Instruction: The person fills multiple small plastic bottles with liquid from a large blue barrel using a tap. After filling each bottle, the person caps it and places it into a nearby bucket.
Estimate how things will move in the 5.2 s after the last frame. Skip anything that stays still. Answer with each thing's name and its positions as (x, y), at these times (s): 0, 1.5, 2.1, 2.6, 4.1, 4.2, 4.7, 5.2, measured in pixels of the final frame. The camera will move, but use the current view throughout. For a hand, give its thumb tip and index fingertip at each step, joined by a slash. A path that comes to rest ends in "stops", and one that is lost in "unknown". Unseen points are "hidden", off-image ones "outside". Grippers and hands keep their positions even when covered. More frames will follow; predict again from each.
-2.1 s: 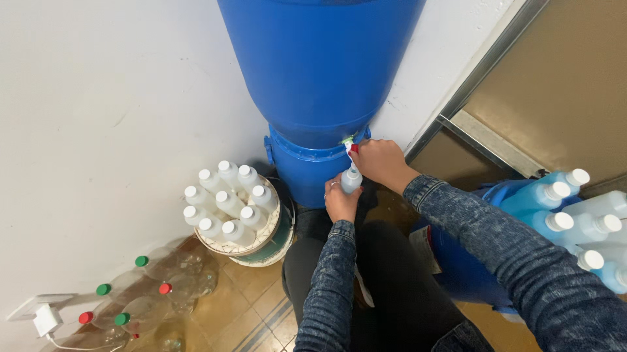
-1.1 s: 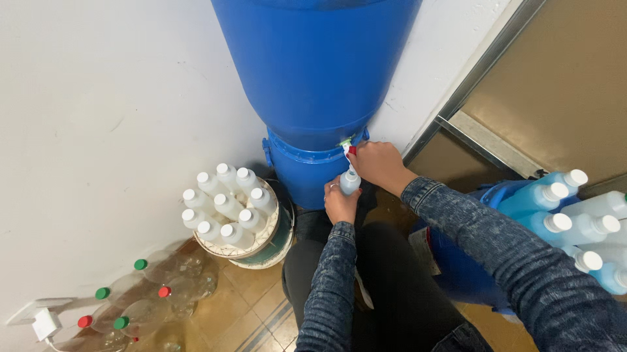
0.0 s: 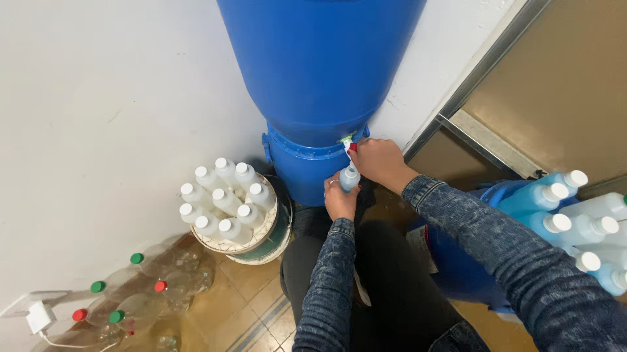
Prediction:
small translucent plastic bottle: (349, 178) (350, 179) (349, 179) (349, 181) (346, 200) stops
red tap handle: (354, 147) (353, 149) (353, 150) (353, 150) (363, 138) stops
left hand: (360, 186)/(341, 179) (358, 186)/(341, 174) (360, 186)/(342, 177) (358, 187)/(340, 171) (354, 202)/(336, 182) stops
right hand: (351, 154)/(366, 156) (362, 160)/(369, 151) (368, 147)/(364, 144) (365, 144)/(363, 145) (355, 196)/(349, 190) (351, 195)/(352, 183) (357, 197)/(360, 186) (358, 193)/(356, 183)

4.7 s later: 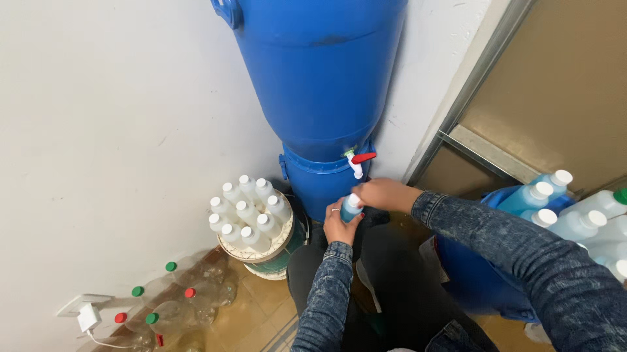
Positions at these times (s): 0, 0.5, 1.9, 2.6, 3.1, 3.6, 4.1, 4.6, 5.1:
small translucent plastic bottle: (351, 209) (350, 209) (605, 169) (578, 189) (569, 193) stops
white screw cap: (355, 199) (354, 201) outside (594, 175) (590, 181) stops
small translucent plastic bottle: (595, 206) (595, 206) (595, 206) (595, 206) (595, 206) (609, 204) (539, 127) (358, 211) (354, 212)
green screw cap: (621, 196) (621, 196) (621, 196) (621, 196) (621, 196) (605, 162) (581, 114) (367, 193) (360, 197)
left hand: (362, 215)/(344, 198) (363, 214)/(343, 198) (343, 208)/(357, 213) (347, 208)/(359, 215) (348, 210)/(360, 215) (350, 210)/(361, 214) (363, 212)/(362, 205) (374, 225)/(344, 194) (364, 220)/(346, 198)
right hand: (360, 209)/(363, 199) (361, 205)/(359, 196) outside/(621, 149) (589, 184)/(586, 170) (607, 186)/(610, 156) (617, 187)/outside (557, 126)/(564, 104) (355, 195)/(369, 194) (371, 201)/(364, 208)

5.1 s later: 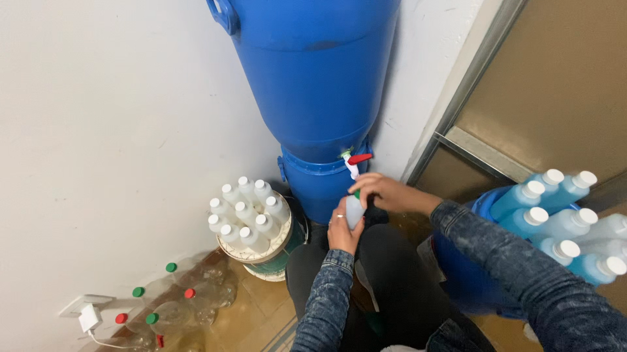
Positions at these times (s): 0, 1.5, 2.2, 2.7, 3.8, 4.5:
small translucent plastic bottle: (354, 210) (345, 191) stops
red tap handle: (360, 158) (352, 160) stops
left hand: (364, 218)/(345, 196) (355, 200)/(340, 197) (354, 196)/(340, 192) (356, 197)/(342, 193) stops
right hand: (370, 198)/(363, 206) (349, 167)/(357, 156) (343, 169)/(359, 169) stops

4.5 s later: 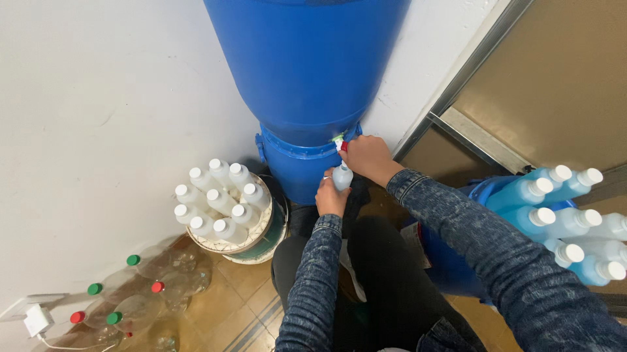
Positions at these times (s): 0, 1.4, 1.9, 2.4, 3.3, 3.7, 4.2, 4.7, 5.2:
right hand: (341, 155)/(357, 158) (340, 153)/(356, 158) (340, 152)/(356, 157) (346, 163)/(357, 159) (353, 161)/(360, 154) (358, 154)/(362, 153) (356, 144)/(358, 142) (355, 144)/(357, 143) (364, 144)/(372, 141)

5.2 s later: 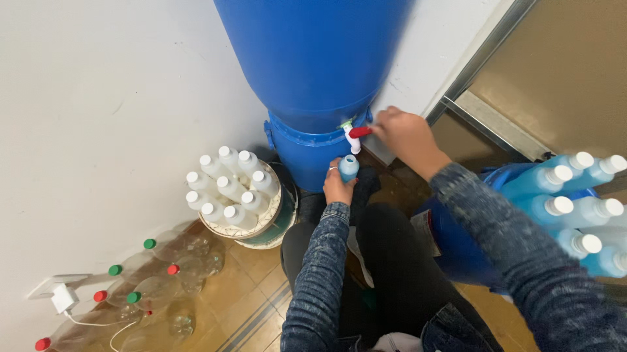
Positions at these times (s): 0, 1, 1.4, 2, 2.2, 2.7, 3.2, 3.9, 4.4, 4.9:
small translucent plastic bottle: (348, 168) (350, 192) (351, 191) (351, 192) (350, 191) (352, 192) (351, 189) (351, 189) (459, 150) outside
green screw cap: hidden (356, 185) (354, 181) (356, 187) (353, 184) (357, 185) (356, 180) (356, 179) (491, 127) outside
left hand: (356, 178)/(340, 157) (361, 199)/(344, 175) (362, 199)/(344, 176) (361, 199)/(341, 178) (362, 199)/(342, 177) (363, 199)/(346, 175) (362, 198)/(345, 175) (362, 199)/(345, 174) (353, 198)/(343, 182) (355, 200)/(345, 184)
right hand: (373, 130)/(382, 127) (362, 187)/(344, 187) (351, 194)/(357, 176) (362, 187)/(351, 187) (362, 190)/(349, 181) (343, 187)/(371, 180) (357, 186)/(363, 173) (356, 189)/(357, 175) (482, 138)/(489, 113) outside

